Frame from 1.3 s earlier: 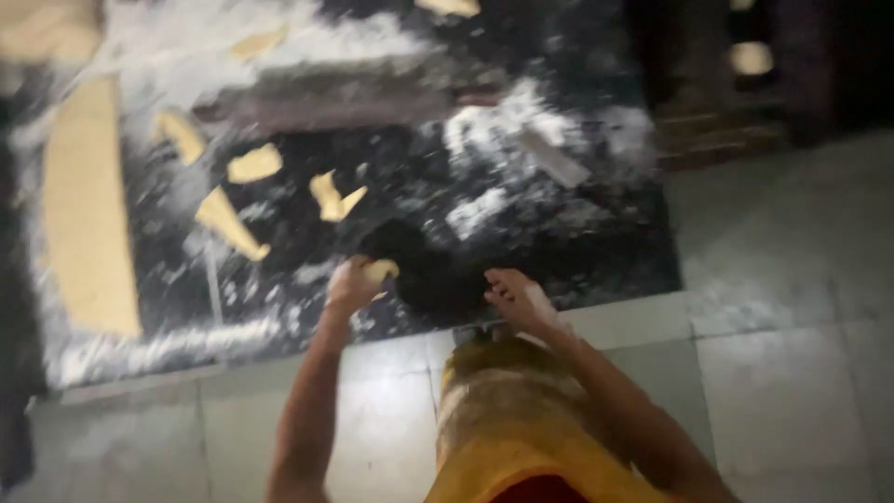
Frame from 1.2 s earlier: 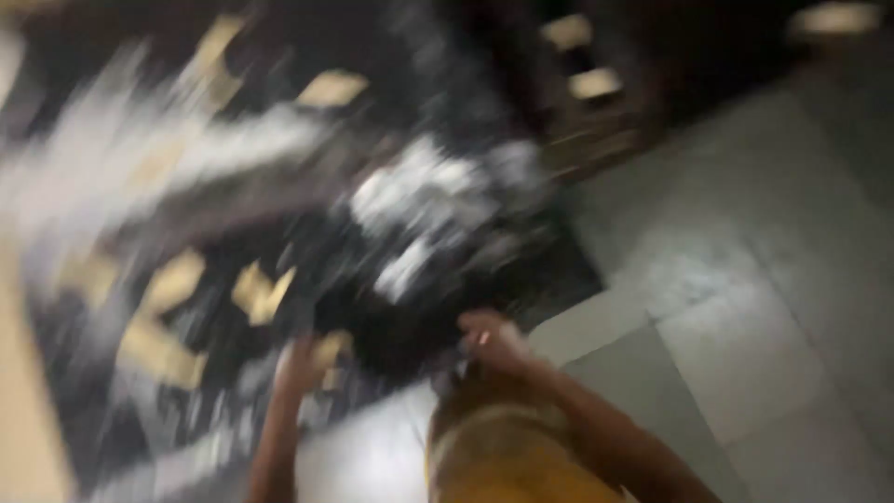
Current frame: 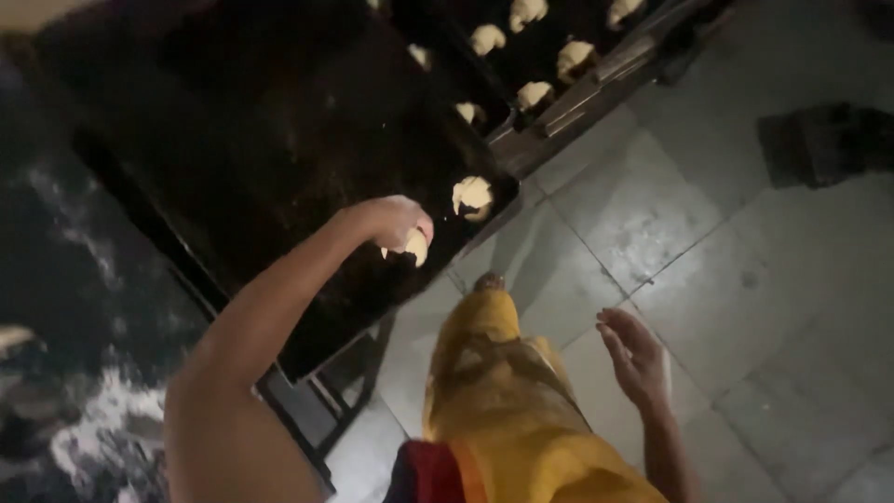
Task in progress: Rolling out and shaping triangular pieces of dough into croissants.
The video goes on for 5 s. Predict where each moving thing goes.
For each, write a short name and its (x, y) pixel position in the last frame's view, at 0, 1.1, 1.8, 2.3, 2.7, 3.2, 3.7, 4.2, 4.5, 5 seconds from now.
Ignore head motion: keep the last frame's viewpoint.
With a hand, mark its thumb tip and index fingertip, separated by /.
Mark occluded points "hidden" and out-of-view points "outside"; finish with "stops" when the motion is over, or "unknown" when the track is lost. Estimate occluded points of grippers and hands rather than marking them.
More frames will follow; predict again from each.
rolled dough croissant: (411, 245) (363, 253) (371, 277) (375, 293) (378, 291) (380, 294) (369, 295) (243, 331) (243, 331) hidden
left hand: (407, 247)/(430, 241) (420, 251)/(429, 229) (434, 292)/(447, 256) (427, 287)/(440, 263) (425, 268)/(432, 244) (414, 270)/(429, 244) (414, 287)/(422, 240) (349, 286)/(317, 245) (364, 458)/(348, 450) (432, 483)/(409, 486)
right hand: (601, 329)/(603, 312) (463, 270)/(440, 211) (454, 297)/(453, 236) (451, 300)/(455, 244) (455, 295)/(457, 238) (450, 299)/(467, 238) (523, 400)/(549, 382) (498, 386)/(506, 352) (486, 368)/(475, 357) unknown

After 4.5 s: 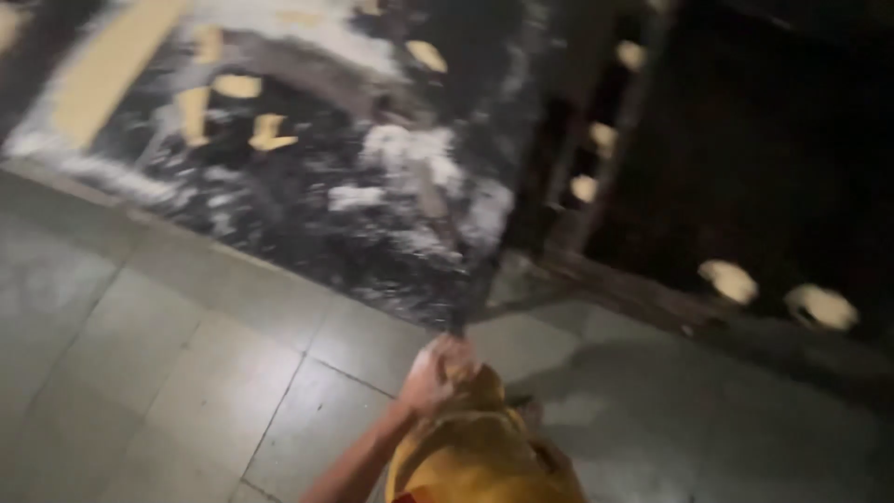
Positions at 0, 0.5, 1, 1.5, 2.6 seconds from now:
long triangular dough piece: (193, 115) (173, 130) (159, 140) (148, 148) outside
left hand: (473, 368)/(474, 351) (458, 434)/(443, 412) outside (133, 429)/(131, 424) (122, 203)/(139, 217)

